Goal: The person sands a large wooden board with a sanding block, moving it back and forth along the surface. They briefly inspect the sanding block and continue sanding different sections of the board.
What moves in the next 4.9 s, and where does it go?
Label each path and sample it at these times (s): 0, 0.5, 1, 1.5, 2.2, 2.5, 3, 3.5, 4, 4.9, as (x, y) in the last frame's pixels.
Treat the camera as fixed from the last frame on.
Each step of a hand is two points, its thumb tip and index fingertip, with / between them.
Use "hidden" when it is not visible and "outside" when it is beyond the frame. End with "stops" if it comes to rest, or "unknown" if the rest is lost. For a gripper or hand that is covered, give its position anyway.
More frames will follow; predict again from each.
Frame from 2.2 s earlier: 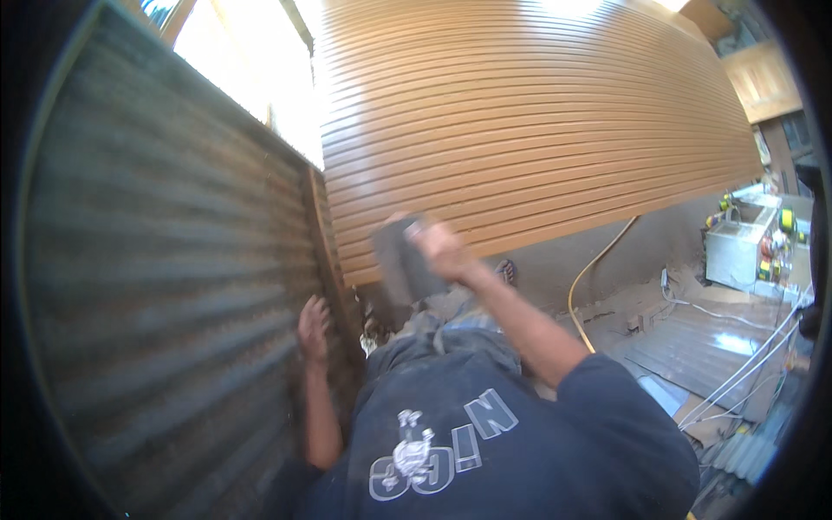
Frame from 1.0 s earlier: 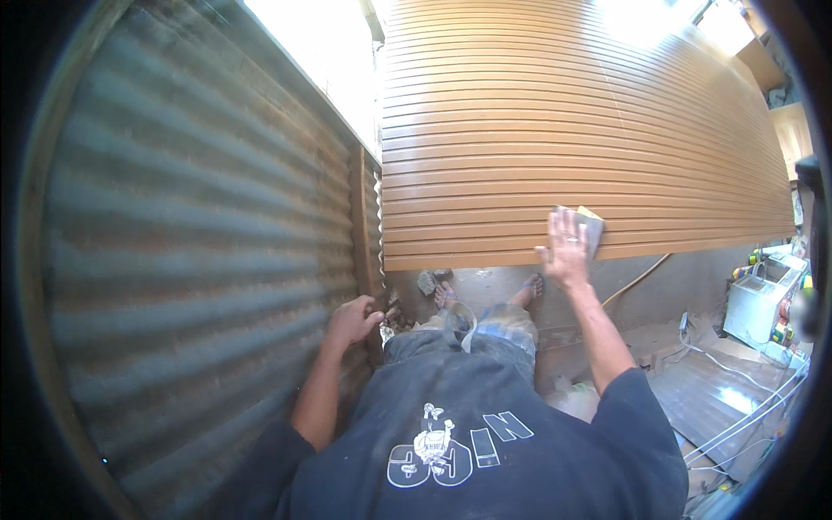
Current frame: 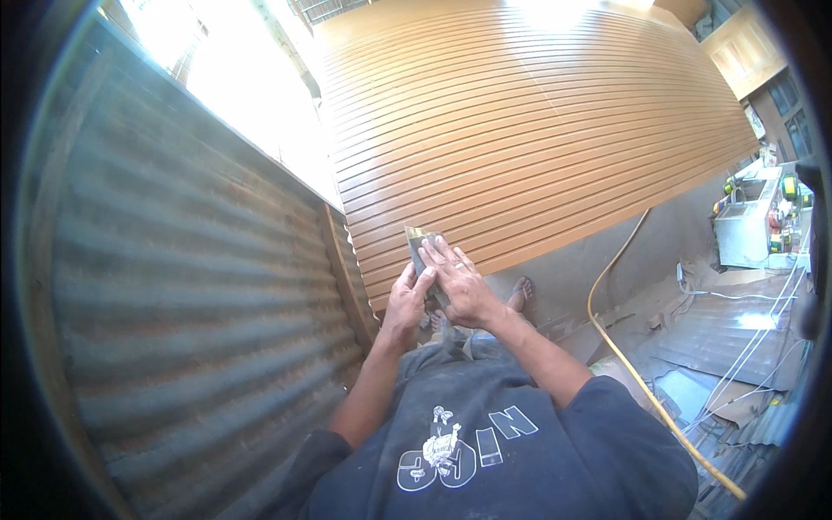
gray and yellow sanding block: (426, 265) (450, 270) (574, 234) (351, 274) (413, 233) (556, 184) (438, 311) (490, 254) (446, 256) (427, 286)
left hand: (430, 267)/(433, 258) (433, 289)/(442, 286) (390, 373)/(375, 365) (360, 324)/(346, 312) (350, 348)/(330, 339) (373, 322)/(352, 311) (425, 314)/(433, 308) (412, 321)/(411, 315) (369, 371)/(366, 367) (420, 285)/(431, 268)
right hand: (441, 294)/(423, 249) (466, 291)/(452, 254) (553, 255)/(559, 224) (365, 297)/(339, 274) (418, 243)/(401, 222) (556, 188)/(551, 173) (449, 309)/(450, 284) (489, 265)/(488, 232) (415, 279)/(407, 252) (416, 325)/(425, 281)

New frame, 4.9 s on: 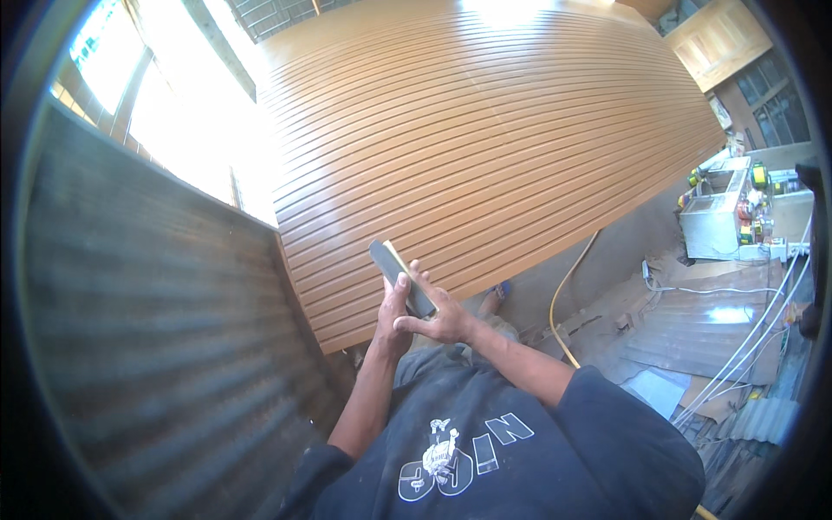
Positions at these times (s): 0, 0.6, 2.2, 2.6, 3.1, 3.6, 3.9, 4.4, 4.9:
gray and yellow sanding block: (403, 279) (445, 279) (445, 309) (530, 238) (476, 220) (323, 290) (387, 265) (561, 206) (552, 209)
left hand: (397, 277)/(404, 261) (439, 285)/(433, 276) (416, 287)/(435, 291) (375, 273)/(361, 260) (317, 377)/(309, 372) (341, 394)/(337, 389) (322, 368)/(318, 362) (322, 383)/(320, 382) (339, 384)/(338, 382)
right hand: (394, 325)/(399, 275) (474, 268)/(453, 254) (467, 324)/(441, 307) (533, 244)/(538, 217) (455, 243)/(460, 212) (331, 317)/(312, 289) (391, 289)/(374, 263) (556, 229)/(555, 201) (535, 234)/(541, 203)

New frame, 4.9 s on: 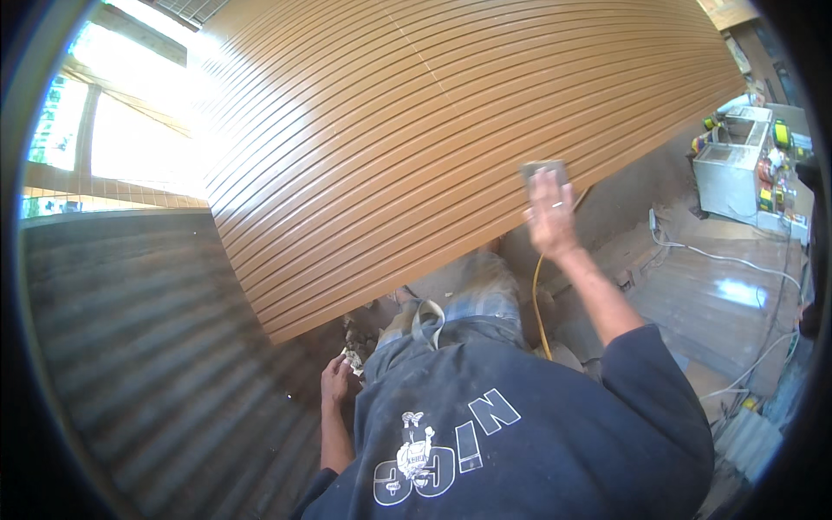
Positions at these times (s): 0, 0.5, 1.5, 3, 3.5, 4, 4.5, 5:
gray and yellow sanding block: (546, 186) (295, 310) (697, 190) (536, 218) (225, 239) (425, 249) (719, 333) (290, 210)
left hand: (344, 361)/(343, 356) (317, 346)/(316, 342) (266, 307)/(254, 297) (353, 311)/(332, 276) (328, 386)/(317, 377) (313, 350)/(298, 338) (447, 289)/(424, 257) (374, 362)/(361, 349)
right hand: (527, 213)/(534, 179) (323, 323)/(291, 299) (680, 187)/(692, 164) (526, 243)/(530, 208) (234, 268)/(214, 247) (439, 282)/(412, 260) (713, 321)/(726, 307) (319, 223)/(283, 208)

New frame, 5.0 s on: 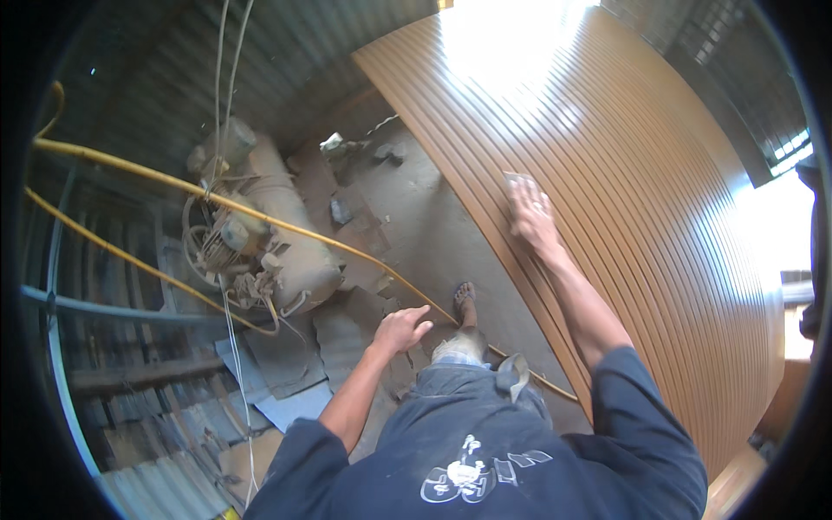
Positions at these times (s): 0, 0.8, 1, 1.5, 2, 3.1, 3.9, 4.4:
gray and yellow sanding block: (523, 194) (584, 307) (649, 385) (550, 255) (670, 346) (669, 377) (549, 287) (645, 331)
left hand: (431, 326)/(427, 309) (425, 274)/(421, 256) (437, 277)/(437, 259) (530, 229)/(529, 207) (584, 297)/(581, 261) (493, 364)/(471, 344) (422, 365)/(413, 358) (471, 335)/(455, 327)
right hand: (526, 221)/(521, 187) (563, 334)/(573, 309) (636, 369)/(653, 359) (531, 270)/(545, 245) (656, 361)/(668, 343) (651, 381)/(671, 367) (550, 310)/(543, 283) (634, 350)/(642, 328)

